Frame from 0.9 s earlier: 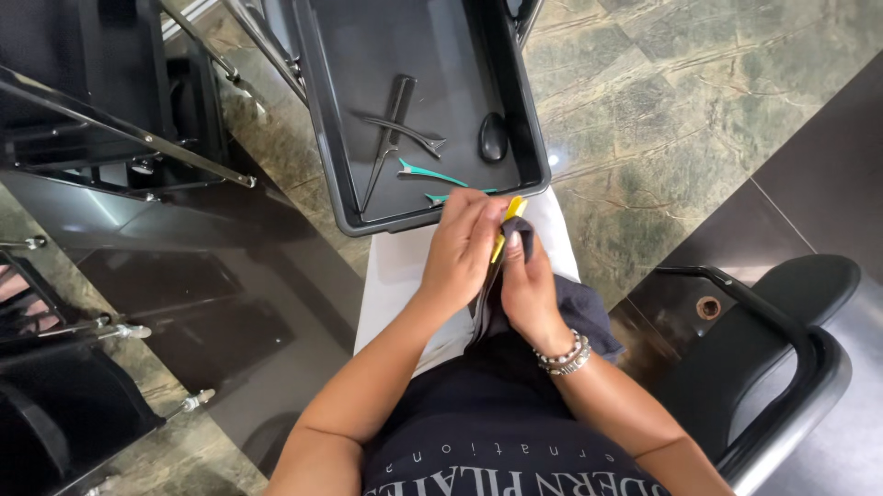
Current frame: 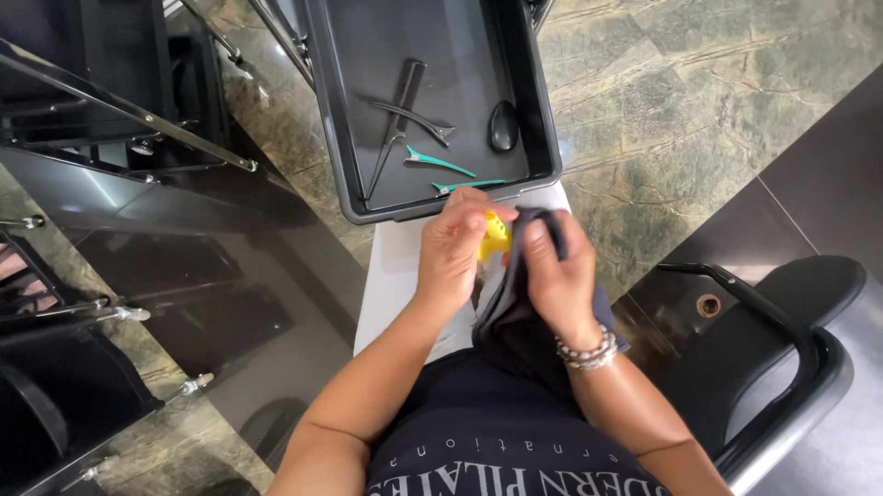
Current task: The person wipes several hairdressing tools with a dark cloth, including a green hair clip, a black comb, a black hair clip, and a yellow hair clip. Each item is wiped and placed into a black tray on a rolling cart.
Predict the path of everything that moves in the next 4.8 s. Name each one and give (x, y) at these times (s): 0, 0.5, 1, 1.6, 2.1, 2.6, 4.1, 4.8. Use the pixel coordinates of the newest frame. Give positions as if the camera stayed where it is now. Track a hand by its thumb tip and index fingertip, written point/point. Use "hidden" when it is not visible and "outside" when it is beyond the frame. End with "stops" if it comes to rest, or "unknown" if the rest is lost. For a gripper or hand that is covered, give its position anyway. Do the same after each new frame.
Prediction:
yellow claw hair clip: (493, 234) (463, 249) (484, 259) (485, 227) (477, 219) (481, 220) (489, 224) (464, 221)
dark cloth: (531, 303) (541, 304) (556, 303) (564, 301) (530, 301) (559, 299) (540, 294) (545, 284)
left hand: (477, 214)/(514, 213) (437, 189)/(492, 240) (466, 189)/(509, 220) (507, 208)/(500, 200) (456, 175)/(475, 209) (462, 188)/(488, 226) (447, 185)/(494, 200) (394, 159)/(452, 215)
right hand: (527, 225)/(515, 240) (478, 278)/(473, 261) (502, 231)/(512, 182) (509, 218)/(502, 197) (507, 229)/(528, 219) (484, 247)/(493, 238) (494, 237)/(503, 208) (475, 255)/(478, 242)

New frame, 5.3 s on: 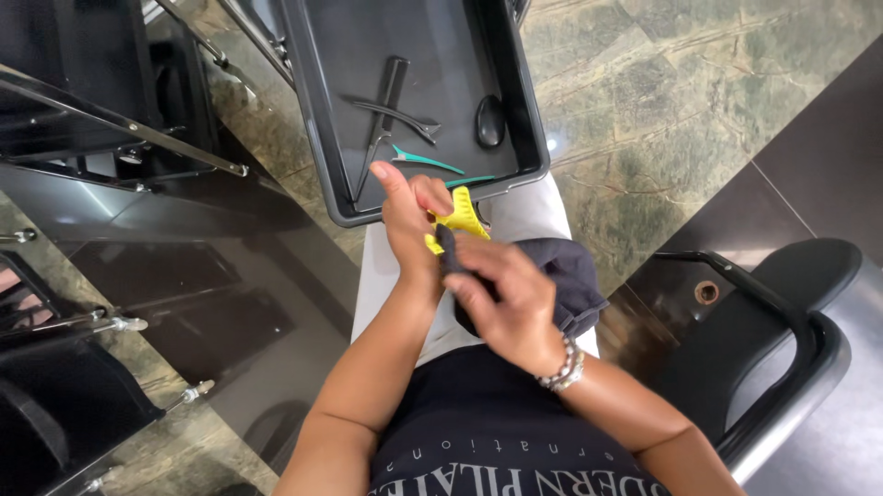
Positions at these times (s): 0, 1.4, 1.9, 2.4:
left hand: (368, 164)/(439, 221) (382, 168)/(449, 230) (367, 158)/(436, 220) (384, 171)/(436, 220)
right hand: (448, 274)/(460, 253) (464, 282)/(441, 252) (480, 271)/(459, 245) (471, 254)/(459, 212)

